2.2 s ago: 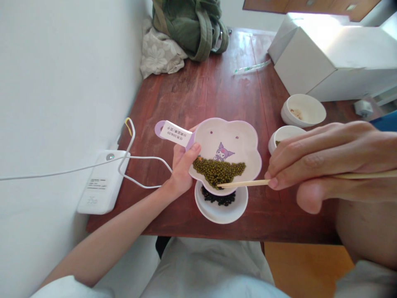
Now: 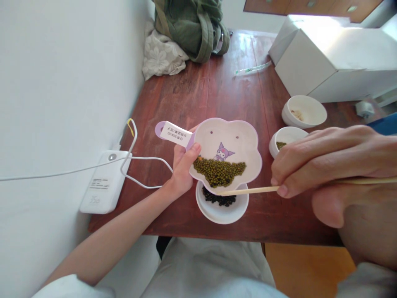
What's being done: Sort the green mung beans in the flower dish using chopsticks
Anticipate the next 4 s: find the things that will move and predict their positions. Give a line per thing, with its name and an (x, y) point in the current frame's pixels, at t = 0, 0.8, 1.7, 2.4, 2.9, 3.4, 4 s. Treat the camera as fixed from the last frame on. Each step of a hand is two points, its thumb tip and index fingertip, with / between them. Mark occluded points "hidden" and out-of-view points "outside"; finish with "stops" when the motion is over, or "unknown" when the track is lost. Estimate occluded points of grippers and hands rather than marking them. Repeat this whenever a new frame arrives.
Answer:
pair of wooden chopsticks: hidden (314, 183) (307, 186) (311, 188) (310, 186) (304, 185) (297, 185)
left hand: (198, 142)/(202, 139) (201, 148)/(205, 132) (205, 152)/(207, 125) stops

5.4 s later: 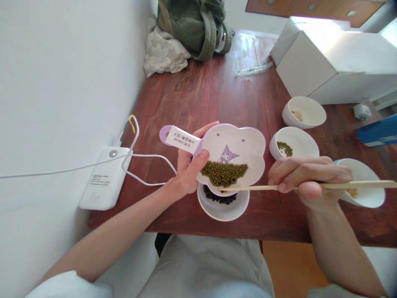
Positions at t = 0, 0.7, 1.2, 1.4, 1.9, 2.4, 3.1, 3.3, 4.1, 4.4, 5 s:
pair of wooden chopsticks: (308, 186) (322, 181) (317, 185) (322, 184) (318, 183) (311, 181) (312, 186) (306, 182) (300, 180) (298, 179) (302, 182)
right hand: (310, 203)/(280, 194) (351, 183)/(306, 186) (316, 185)/(291, 190) (335, 188)/(297, 191) (324, 190)/(293, 187) (321, 182)/(288, 188) (307, 190)/(281, 189) (302, 183)/(280, 188) (301, 178)/(277, 184) (300, 177)/(277, 183) (307, 181)/(283, 188)

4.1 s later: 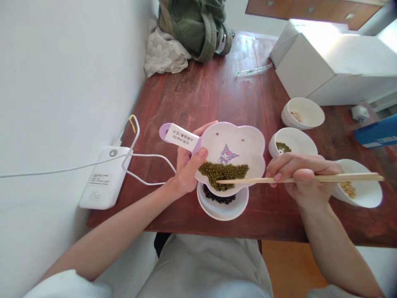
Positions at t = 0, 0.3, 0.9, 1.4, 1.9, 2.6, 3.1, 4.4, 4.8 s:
pair of wooden chopsticks: (299, 180) (297, 179) (301, 181) (299, 182) (307, 183) (305, 183) (305, 184) (300, 185) (305, 185)
right hand: (300, 177)/(276, 183) (299, 177)/(276, 183) (305, 180)/(282, 187) (301, 182)/(279, 189) (307, 181)/(285, 190) (304, 183)/(282, 191) (312, 184)/(284, 192) (302, 190)/(280, 192) (318, 188)/(287, 192)

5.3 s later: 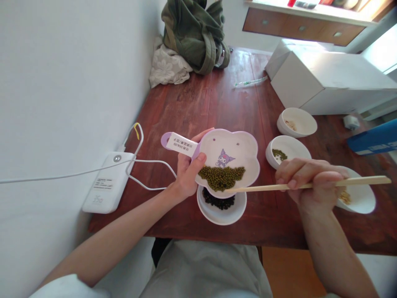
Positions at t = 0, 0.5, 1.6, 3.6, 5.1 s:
purple and white flower-shaped dish with handle: (224, 162) (217, 148) (216, 149) (224, 158) (224, 156)
pair of wooden chopsticks: (305, 185) (354, 249) (246, 189) hidden (275, 188)
left hand: (204, 154)/(207, 133) (193, 142)/(197, 142) (190, 145)/(197, 140) (207, 154)/(207, 133) (202, 151)/(205, 138)
right hand: (333, 177)/(293, 192) (312, 252)/(283, 234) (235, 200)/(235, 207) unknown

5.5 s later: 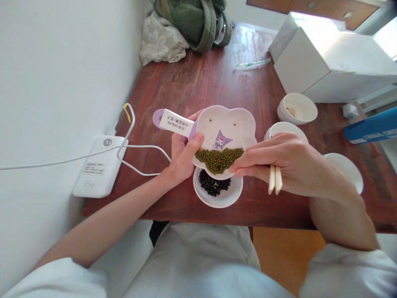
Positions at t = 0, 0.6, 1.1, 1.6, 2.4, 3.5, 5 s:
pair of wooden chopsticks: (274, 164) (250, 163) (246, 162) (245, 161) (257, 154) (262, 159) (244, 165)
left hand: (201, 135)/(205, 123) (203, 136)/(207, 126) (203, 138)/(207, 128) (202, 135)/(207, 127) (202, 136)/(206, 130) (202, 134)/(209, 132) (202, 138)/(210, 132)
right hand: (239, 170)/(234, 178) (232, 165)/(225, 171) (226, 166)/(224, 170) (224, 163)/(221, 167) (236, 158)/(232, 163) (233, 163)/(228, 171) (220, 166)/(222, 172)

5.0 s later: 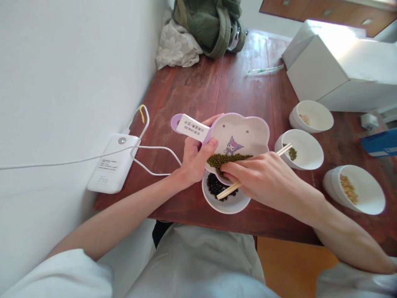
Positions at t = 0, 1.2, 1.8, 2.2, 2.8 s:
pair of wooden chopsticks: (255, 171) hidden (268, 162) (283, 162) (268, 163)
left hand: (215, 141)/(222, 135) (214, 137)/(222, 133) (213, 139)/(220, 129) (214, 140)/(220, 127) (217, 141)/(224, 128)

